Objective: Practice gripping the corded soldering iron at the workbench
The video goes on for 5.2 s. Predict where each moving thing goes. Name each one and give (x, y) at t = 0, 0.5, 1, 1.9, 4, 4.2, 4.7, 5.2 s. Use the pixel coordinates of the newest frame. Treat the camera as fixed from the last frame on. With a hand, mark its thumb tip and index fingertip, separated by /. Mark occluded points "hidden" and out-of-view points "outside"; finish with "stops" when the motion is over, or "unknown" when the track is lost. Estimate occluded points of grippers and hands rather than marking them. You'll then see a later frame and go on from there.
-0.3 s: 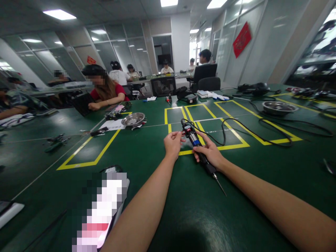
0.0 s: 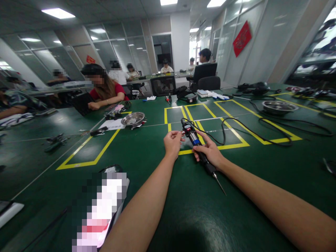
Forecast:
black and blue corded soldering iron: (199, 148) (199, 148) (200, 148) (199, 149) (252, 128) (229, 134) (203, 148) (203, 149)
left hand: (182, 132)/(180, 133) (183, 131)/(181, 133) (183, 131)/(182, 134) (183, 130)/(182, 134) (184, 132)/(184, 135) (180, 129)/(183, 135) (182, 128)/(186, 135) (186, 131)/(187, 137)
right hand: (195, 148)/(197, 130) (195, 148)/(197, 130) (194, 148)/(196, 131) (195, 148)/(196, 131) (244, 123)/(247, 116) (223, 128)/(233, 117) (198, 148)/(198, 130) (197, 149)/(197, 130)

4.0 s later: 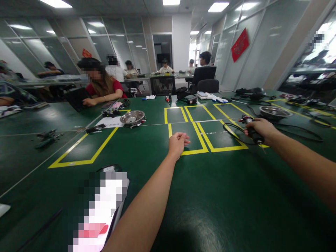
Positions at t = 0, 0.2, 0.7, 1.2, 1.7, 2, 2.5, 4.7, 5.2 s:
black and blue corded soldering iron: (253, 132) (231, 136) (206, 149) stops
right hand: (245, 126)/(248, 120) (226, 130)/(235, 120) (202, 149)/(201, 131) stops

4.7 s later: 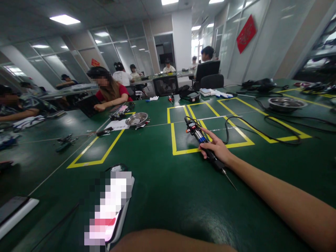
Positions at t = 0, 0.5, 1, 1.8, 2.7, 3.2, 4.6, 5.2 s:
black and blue corded soldering iron: (206, 146) (206, 145) (210, 152) (207, 145) stops

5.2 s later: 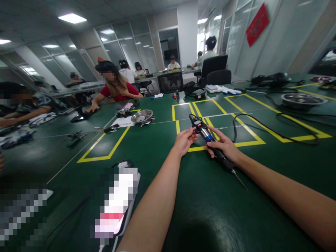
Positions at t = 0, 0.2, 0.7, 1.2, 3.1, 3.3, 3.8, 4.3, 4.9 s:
black and blue corded soldering iron: (212, 143) (212, 143) (212, 144) (211, 144) (262, 117) (234, 128) (213, 146) stops
right hand: (208, 144)/(208, 126) (208, 145)/(207, 126) (208, 146)/(206, 127) (207, 147)/(205, 128) (249, 114)/(255, 104) (227, 125)/(234, 111) (207, 149)/(208, 129) stops

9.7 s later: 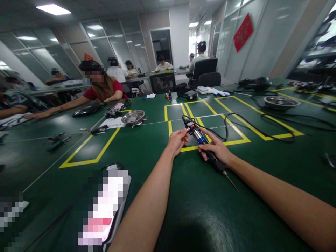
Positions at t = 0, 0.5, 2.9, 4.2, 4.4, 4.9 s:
black and blue corded soldering iron: (204, 144) (204, 143) (250, 118) (203, 143) stops
right hand: (201, 147)/(201, 128) (201, 147)/(200, 128) (238, 116)/(240, 109) (199, 145)/(200, 126) stops

